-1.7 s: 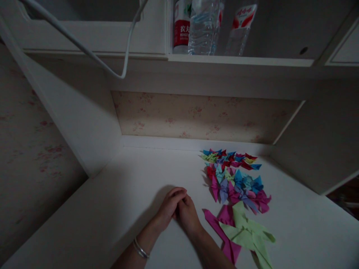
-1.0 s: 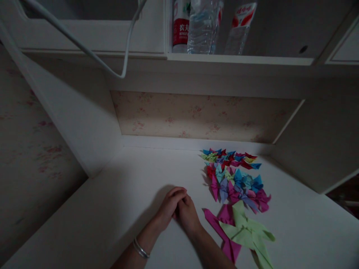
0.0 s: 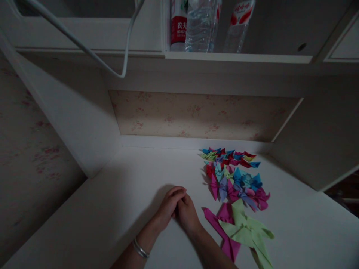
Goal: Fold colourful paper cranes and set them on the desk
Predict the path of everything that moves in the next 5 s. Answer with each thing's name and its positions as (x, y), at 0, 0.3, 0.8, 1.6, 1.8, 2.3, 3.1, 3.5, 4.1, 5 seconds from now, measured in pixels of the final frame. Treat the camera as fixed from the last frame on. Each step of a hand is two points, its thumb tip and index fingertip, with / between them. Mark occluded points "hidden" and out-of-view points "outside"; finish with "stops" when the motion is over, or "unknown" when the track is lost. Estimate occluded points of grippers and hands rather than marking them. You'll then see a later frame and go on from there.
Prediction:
large light green paper crane: (246, 229) (246, 229) (246, 229) (246, 229) (246, 229) (246, 229) (246, 229) (249, 232) (238, 195) (153, 153)
large magenta paper crane: (223, 225) (223, 225) (223, 225) (223, 225) (223, 225) (223, 225) (223, 225) (233, 242) (228, 208) hidden
left hand: (184, 192)/(186, 191) (185, 191)/(186, 191) (185, 191)/(186, 190) (185, 191)/(186, 191) (185, 191)/(186, 191) (184, 191)/(185, 191) (248, 248)/(235, 222) (242, 247)/(233, 215) (232, 202)/(232, 184) unknown
right hand: (176, 195)/(171, 198) (176, 195)/(171, 199) (176, 194)/(171, 198) (176, 195)/(171, 197) (176, 195)/(171, 198) (176, 195)/(171, 196) (172, 195)/(167, 205) (171, 193)/(167, 204) unknown

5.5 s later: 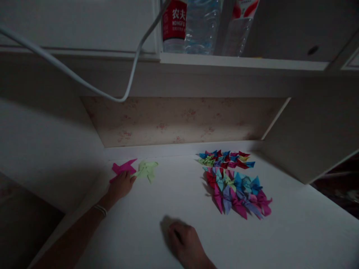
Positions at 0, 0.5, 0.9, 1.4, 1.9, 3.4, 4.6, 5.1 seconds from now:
large light green paper crane: (147, 170) (147, 170) (147, 165) (137, 166) (137, 166) (137, 166) (137, 166) hidden
bunch of pink, purple and blue paper cranes: (237, 191) (237, 191) (237, 191) (237, 191) (236, 193) (139, 173) (131, 171) (131, 170)
stack of pink and light blue folded papers: hidden hidden hidden hidden hidden (223, 172) (228, 174) (216, 175)
right hand: (171, 230)/(169, 241) (168, 231)/(168, 241) (167, 231)/(167, 243) (236, 203)/(231, 208) (267, 189)/(266, 185) unknown

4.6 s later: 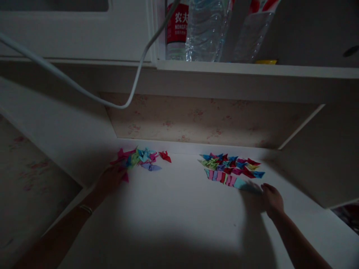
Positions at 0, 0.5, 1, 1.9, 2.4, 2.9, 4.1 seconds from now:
stack of pink and light blue folded papers: (230, 180) (215, 179) (214, 179) (183, 180) (167, 184) (160, 185) (147, 149)
left hand: (122, 176)/(127, 171) (128, 172)/(130, 166) (127, 172)/(124, 164) (128, 177)/(129, 170) (104, 230)/(103, 221) (111, 231)/(116, 224) (114, 221)/(118, 216)
right hand: (261, 185)/(262, 185) (224, 181)/(221, 172) (225, 184)/(226, 174) (194, 190)/(192, 178) (178, 194)/(177, 191) (174, 193)/(172, 189) (155, 151)/(159, 154)

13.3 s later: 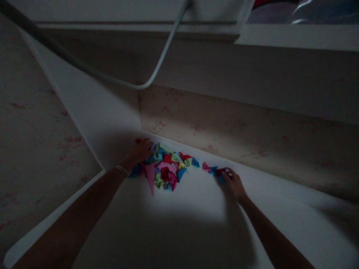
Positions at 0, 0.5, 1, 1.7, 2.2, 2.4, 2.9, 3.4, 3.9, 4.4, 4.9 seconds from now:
bunch of pink, purple and blue paper cranes: (154, 164) (154, 164) (146, 161) (149, 161) (147, 163) (147, 163) (145, 164) (144, 160) stops
bunch of small multicoloured paper cranes: (169, 166) (164, 167) (158, 168) (162, 163) (162, 166) (162, 165) (160, 164) (159, 158) stops

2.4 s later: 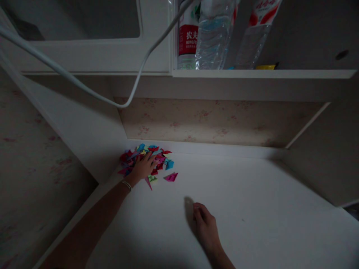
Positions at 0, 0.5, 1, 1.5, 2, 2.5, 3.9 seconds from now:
left hand: (154, 164)/(156, 159) (173, 197)/(177, 185) (172, 171)/(175, 169) (173, 219)/(177, 210) (175, 219)/(178, 210) (175, 219)/(178, 211) (172, 222)/(177, 217)
right hand: (195, 207)/(191, 206) (194, 203)/(190, 204) (191, 204)/(187, 204) (190, 207)/(185, 208) (187, 212)/(181, 211) (186, 215)/(180, 215) (189, 225)/(192, 237)

